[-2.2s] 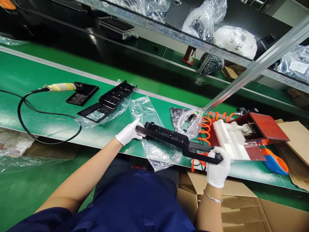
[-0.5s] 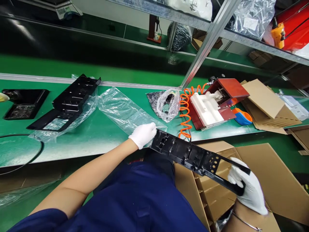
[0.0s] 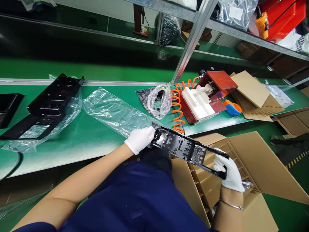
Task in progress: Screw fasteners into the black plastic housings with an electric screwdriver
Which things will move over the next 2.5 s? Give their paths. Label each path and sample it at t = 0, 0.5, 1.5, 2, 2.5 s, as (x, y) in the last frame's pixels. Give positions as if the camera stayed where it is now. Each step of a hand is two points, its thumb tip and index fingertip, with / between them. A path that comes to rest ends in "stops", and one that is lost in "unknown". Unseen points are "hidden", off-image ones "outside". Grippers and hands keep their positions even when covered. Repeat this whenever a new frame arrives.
long black plastic housing: (187, 150) (170, 142) (143, 120) (140, 116) (137, 118)
clear plastic bag: (117, 114) (116, 115) (129, 110) (135, 111) (137, 118)
left hand: (151, 131)/(149, 134) (157, 128)/(154, 131) (159, 132)/(157, 134) (162, 137)/(161, 139) (164, 148)/(164, 149)
right hand: (215, 155)/(213, 150) (199, 149)/(198, 144) (169, 133)/(171, 130) (164, 128)/(165, 124) (166, 133)/(167, 139)

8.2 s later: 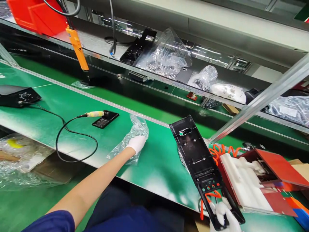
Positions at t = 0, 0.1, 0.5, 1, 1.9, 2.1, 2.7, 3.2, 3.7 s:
long black plastic housing: (203, 169) (206, 169) (203, 173) (177, 182) (175, 181) (177, 183) (180, 188) (179, 186) (177, 185)
clear plastic bag: (130, 139) (146, 144) (143, 144) (144, 142) stops
left hand: (150, 144)/(147, 145) (155, 160)/(152, 159) (141, 147)/(143, 143) (143, 149)/(147, 141) (142, 151)/(146, 143) (142, 150)/(146, 143) stops
right hand: (222, 204)/(223, 212) (224, 206)/(226, 214) (233, 219)/outside (221, 214)/outside (221, 212)/(222, 225) (227, 217)/(225, 226) (235, 225)/(233, 227) (233, 222)/(232, 227) (233, 222)/(230, 223)

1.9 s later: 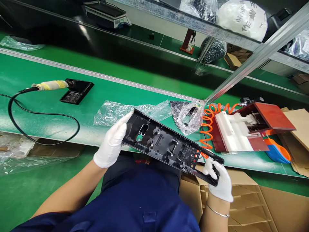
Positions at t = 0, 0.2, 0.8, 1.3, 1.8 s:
long black plastic housing: (170, 146) (172, 147) (175, 151) (174, 149) (172, 149)
right hand: (213, 161)/(212, 168) (218, 164)/(214, 169) (224, 170)/(222, 171) (223, 168)/(221, 171) (224, 169)/(220, 169)

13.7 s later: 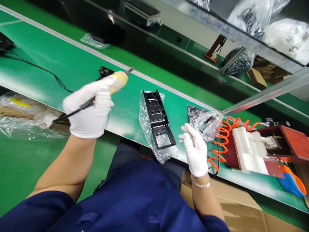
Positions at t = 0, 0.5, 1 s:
corded tool with yellow taped handle: (110, 85) (170, 103) (170, 110)
left hand: (107, 87)/(111, 79) (163, 114)/(161, 93) (155, 109)/(154, 108)
right hand: (183, 137)/(183, 126) (172, 104)/(171, 97) (170, 97)/(171, 102)

